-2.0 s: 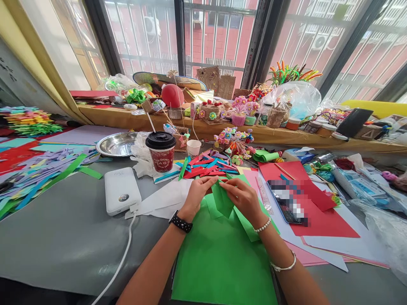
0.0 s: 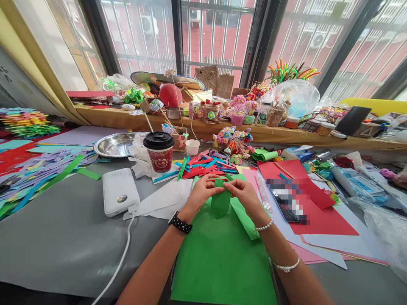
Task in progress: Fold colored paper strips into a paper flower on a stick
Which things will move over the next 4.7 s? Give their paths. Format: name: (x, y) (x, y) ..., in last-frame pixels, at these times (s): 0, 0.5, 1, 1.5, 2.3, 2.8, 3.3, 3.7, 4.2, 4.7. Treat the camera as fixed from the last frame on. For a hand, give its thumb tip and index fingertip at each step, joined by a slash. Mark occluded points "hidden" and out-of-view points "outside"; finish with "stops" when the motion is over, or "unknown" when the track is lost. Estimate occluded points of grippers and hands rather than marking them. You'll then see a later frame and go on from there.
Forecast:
small green paper piece: (221, 196) (220, 195) (220, 197) (220, 197) (221, 196) (221, 170) (216, 173) (220, 174) (222, 173) (223, 174)
left hand: (226, 189)/(220, 178) (227, 189)/(221, 179) (227, 192)/(222, 181) (226, 192)/(220, 181) (227, 191)/(221, 181) (224, 184)/(223, 185) (216, 178)/(214, 173) (219, 180)/(212, 172) (221, 183)/(212, 170) (223, 185)/(215, 170)
right hand: (225, 184)/(226, 189) (225, 184)/(226, 190) (225, 183)/(226, 189) (223, 188)/(225, 189) (227, 187)/(228, 189) (230, 180)/(232, 183) (228, 185)/(226, 176) (228, 189)/(221, 180) (227, 189)/(221, 187) (227, 184)/(226, 187)

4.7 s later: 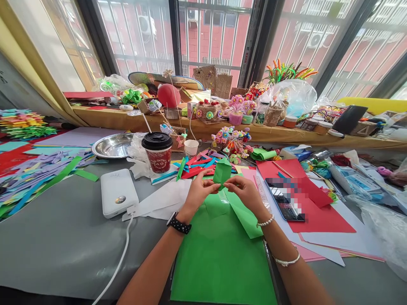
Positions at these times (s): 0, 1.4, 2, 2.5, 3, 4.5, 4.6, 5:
small green paper piece: (222, 174) (216, 175) (213, 173) (213, 175) (211, 175) (213, 176) (212, 176) (217, 180)
left hand: (222, 185)/(214, 170) (222, 185)/(214, 174) (220, 183)/(213, 176) (221, 185)/(214, 175) (219, 183)/(212, 175) (221, 184)/(214, 179) (221, 184)/(215, 180) (211, 175)/(212, 173)
right hand: (225, 184)/(225, 187) (224, 183)/(225, 187) (219, 186)/(219, 191) (218, 189)/(223, 195) (219, 190)/(217, 194) (219, 189)/(223, 193) (220, 188)/(224, 192) (229, 182)/(231, 187)

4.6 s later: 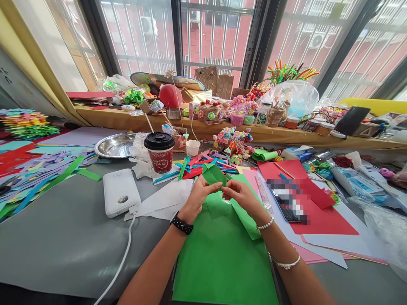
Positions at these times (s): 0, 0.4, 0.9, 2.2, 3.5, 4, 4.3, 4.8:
small green paper piece: (214, 176) (219, 181) (222, 185) (222, 184) (221, 184) (221, 190) stops
left hand: (223, 185)/(216, 181) (213, 175)/(214, 173) (218, 181)/(219, 177) (219, 182)/(218, 181) (220, 181)/(218, 181) (222, 185)/(222, 186) (221, 185)/(221, 187) (220, 182)/(219, 184)
right hand: (222, 188)/(225, 193) (231, 183)/(233, 187) (231, 183)/(228, 184) (232, 183)/(227, 183) (228, 185)/(225, 185) (225, 187)/(224, 188) (225, 186)/(225, 189) (228, 183)/(227, 185)

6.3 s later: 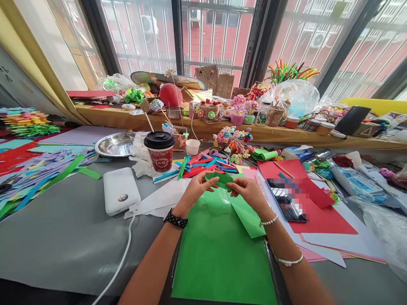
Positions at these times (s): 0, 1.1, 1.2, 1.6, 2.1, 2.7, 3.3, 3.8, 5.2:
small green paper piece: (220, 180) (221, 184) (221, 184) (224, 185) (222, 186) (221, 189) (222, 186) stops
left hand: (220, 179)/(218, 175) (218, 180)/(221, 180) (219, 180)/(221, 180) (221, 183)/(221, 181) (221, 183)/(221, 182) (223, 187)/(223, 186) (220, 183)/(219, 184) (221, 184)/(222, 181) (221, 186)/(221, 181)
right hand: (227, 184)/(231, 190) (232, 184)/(226, 182) (231, 184)/(226, 182) (229, 182)/(224, 183) (227, 182)/(225, 185) (224, 185)/(224, 188) (226, 182)/(227, 186) (229, 181)/(229, 184) (225, 186)/(225, 182)

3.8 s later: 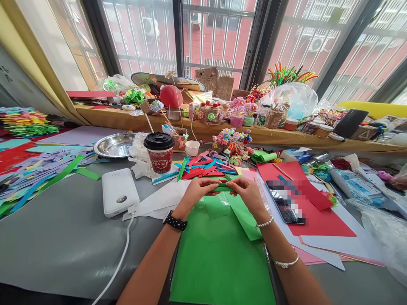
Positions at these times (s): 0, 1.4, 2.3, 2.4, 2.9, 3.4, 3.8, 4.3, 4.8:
small green paper piece: (223, 187) (222, 186) (224, 181) (226, 180) (228, 181) (227, 179) (215, 179) (208, 176) (195, 183)
left hand: (221, 186)/(222, 182) (221, 188)/(221, 183) (225, 188)/(225, 190) (226, 189)/(225, 193) (225, 188)/(223, 198) (222, 183)/(222, 189) (219, 180)/(219, 183) (212, 175)/(210, 183) (199, 171)/(200, 173)
right hand: (228, 183)/(229, 186) (225, 187)/(225, 183) (227, 184)/(226, 185) (227, 184)/(227, 187) (233, 179)/(233, 184) (237, 176)/(236, 181) (226, 186)/(225, 190) (234, 179)/(230, 183) (236, 177)/(232, 180)

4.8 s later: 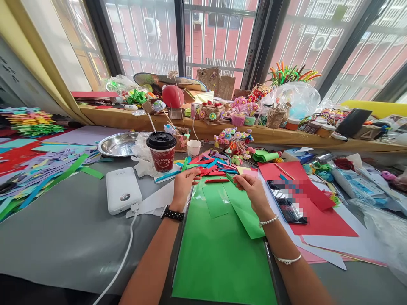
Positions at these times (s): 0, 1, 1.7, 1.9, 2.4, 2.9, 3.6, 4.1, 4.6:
small green paper piece: (196, 182) (198, 173) stops
small green paper piece: (218, 202) (220, 184) (216, 173) (215, 173) (224, 189) (227, 196) (229, 200) (224, 191) (222, 188)
left hand: (200, 170)/(201, 173) (216, 179)/(213, 186) (217, 176)/(215, 184) (212, 172)/(217, 182) (222, 183)/(220, 191) (226, 189)/(224, 196) (229, 193)/(226, 199) (223, 185)/(222, 193) (221, 182)/(219, 189)
right hand: (237, 176)/(233, 179) (225, 189)/(222, 179) (224, 189)/(216, 174) (222, 192)/(213, 177) (227, 183)/(222, 181) (226, 184)/(224, 187) (227, 184)/(228, 189) (225, 186)/(224, 188) (223, 190)/(225, 196)

